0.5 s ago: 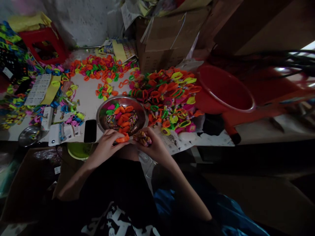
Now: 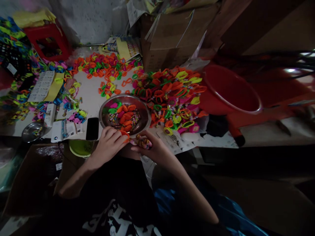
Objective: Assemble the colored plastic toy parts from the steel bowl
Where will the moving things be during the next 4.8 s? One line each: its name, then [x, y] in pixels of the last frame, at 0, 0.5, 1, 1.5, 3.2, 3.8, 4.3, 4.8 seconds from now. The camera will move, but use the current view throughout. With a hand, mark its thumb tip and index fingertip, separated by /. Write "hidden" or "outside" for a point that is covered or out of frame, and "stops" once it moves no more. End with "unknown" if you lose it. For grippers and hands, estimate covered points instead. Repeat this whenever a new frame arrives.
orange plastic toy: [126, 137] [125, 138] [126, 145] hidden hidden hidden hidden hidden
bunch of small striped toy parts: [143, 142] [140, 145] [139, 148] [132, 160] hidden [145, 139] [145, 131] [141, 135]
green plastic toy: [112, 111] [112, 111] [112, 111] [112, 111] [112, 111] [121, 115] [127, 125] [129, 131]
left hand: [126, 141]/[127, 137] [124, 142]/[125, 139] [124, 148]/[127, 146] [121, 154]/[122, 153] [114, 123]/[114, 119] [121, 121]/[120, 116] [131, 129]/[128, 124] [127, 121]/[133, 125]
right hand: [132, 147]/[135, 140] [132, 147]/[133, 140] [130, 153]/[131, 150] [133, 160]/[127, 160] unknown

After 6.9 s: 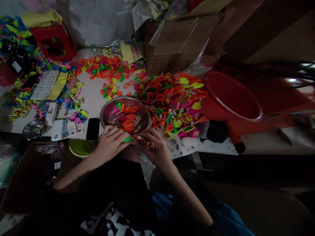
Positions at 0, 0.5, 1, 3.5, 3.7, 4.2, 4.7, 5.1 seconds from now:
bunch of small striped toy parts: [148, 144] [138, 143] [146, 138] [150, 155] [195, 116] [159, 132] [147, 139] [145, 144]
green plastic toy: [127, 139] [126, 139] [124, 140] [134, 160] [177, 88] hidden hidden hidden
orange plastic toy: hidden hidden hidden hidden [123, 130] [127, 128] [130, 132] [131, 134]
left hand: [131, 142]/[127, 138] [128, 140]/[124, 138] [130, 144]/[125, 140] [125, 139]/[127, 138] [117, 129]/[124, 129] [125, 131]/[123, 129] [134, 136]/[131, 131] [135, 137]/[131, 133]
right hand: [136, 141]/[134, 137] [133, 142]/[132, 138] [135, 137]/[138, 135] [147, 160]/[148, 158] [181, 116]/[174, 113] [151, 132]/[150, 130] [141, 139]/[138, 134] [143, 141]/[137, 136]

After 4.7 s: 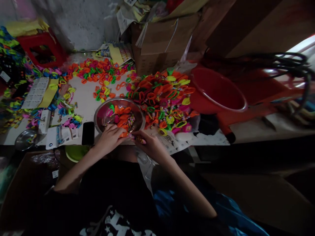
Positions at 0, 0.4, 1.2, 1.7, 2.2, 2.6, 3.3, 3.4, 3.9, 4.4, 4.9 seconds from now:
bunch of small striped toy parts: [140, 140] [138, 144] [137, 150] [134, 147] [125, 154] hidden hidden hidden [172, 111] [142, 128] [145, 134]
orange plastic toy: [124, 134] [124, 137] [125, 142] [123, 146] [115, 153] [119, 164] [119, 183] [119, 180] [166, 88] hidden hidden
orange plastic toy: hidden hidden hidden hidden hidden hidden hidden hidden [119, 124] [128, 127] [129, 135]
left hand: [128, 138]/[125, 133] [129, 139]/[125, 135] [128, 143]/[128, 141] [125, 148]/[126, 144] [117, 155]/[118, 154] [118, 166]/[118, 165] [119, 188]/[120, 184] [122, 189]/[122, 181] [119, 125]/[117, 122] [128, 129]/[130, 121] [129, 138]/[129, 132]
right hand: [135, 140]/[131, 136] [137, 142]/[130, 137] [136, 148]/[129, 146] [133, 149]/[130, 148] [124, 157]/[123, 157] [128, 167]/[125, 168] [126, 190]/[123, 187] [127, 185]/[125, 184] [162, 109]/[163, 111] [135, 130]/[134, 124] [134, 139]/[134, 133]

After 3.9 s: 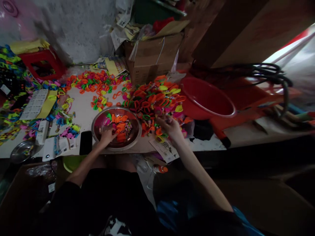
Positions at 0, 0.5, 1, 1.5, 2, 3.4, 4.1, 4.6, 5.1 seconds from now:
bunch of small striped toy parts: [166, 119] [139, 136] [141, 144] [138, 142] [135, 151] hidden hidden hidden hidden
orange plastic toy: [117, 132] [125, 136] [125, 145] [120, 144] [118, 145] [121, 169] [123, 166] [130, 159] [187, 96]
left hand: [117, 134]/[115, 131] [126, 138]/[127, 130] [127, 148]/[126, 142] [124, 151]/[121, 146] [125, 153]/[120, 148] [115, 164]/[117, 167] [122, 166]/[119, 167] [117, 139]/[118, 138] [124, 135]/[124, 134]
right hand: [157, 118]/[158, 119] [132, 139]/[131, 133] [131, 148]/[131, 143] [130, 145]/[130, 138] [130, 153]/[126, 149] [127, 171]/[122, 167] [128, 170]/[127, 168] [141, 156]/[141, 159] [141, 136]/[142, 137]

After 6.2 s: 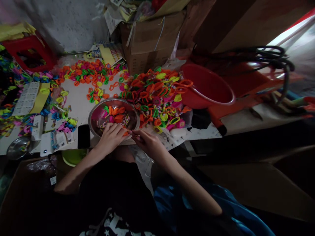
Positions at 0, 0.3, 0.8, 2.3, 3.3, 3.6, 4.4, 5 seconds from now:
orange plastic toy: hidden hidden hidden [120, 129] [120, 135] [119, 142] [118, 148] [118, 149]
left hand: [129, 136]/[124, 132] [129, 136]/[125, 132] [128, 138]/[127, 130] [120, 132]/[118, 130] [125, 138]/[122, 135] [124, 143]/[121, 141] [124, 152]/[122, 146] [123, 151]/[121, 147]
right hand: [134, 138]/[130, 135] [138, 138]/[129, 133] [137, 140]/[128, 136] [140, 133]/[137, 127] [128, 139]/[127, 138] [127, 143]/[125, 141] [126, 151]/[125, 153] [125, 152]/[124, 151]

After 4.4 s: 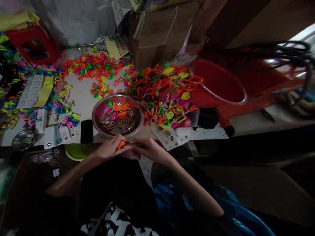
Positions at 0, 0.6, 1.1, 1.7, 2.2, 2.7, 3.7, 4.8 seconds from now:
orange plastic toy: [122, 144] [121, 144] [122, 148] [119, 142] [120, 145] [120, 148] [123, 151] [124, 156]
left hand: [128, 148]/[125, 142] [127, 147]/[125, 143] [127, 150]/[123, 146] [126, 146]/[124, 141] [125, 147]/[121, 144] [126, 151]/[123, 147] [125, 154]/[124, 150] [128, 160]/[126, 156]
right hand: [130, 147]/[129, 149] [129, 148]/[128, 147] [130, 150]/[128, 148] [130, 148]/[128, 146] [129, 149]/[127, 146] [129, 152]/[127, 148] [128, 157]/[129, 153] [127, 159]/[131, 160]

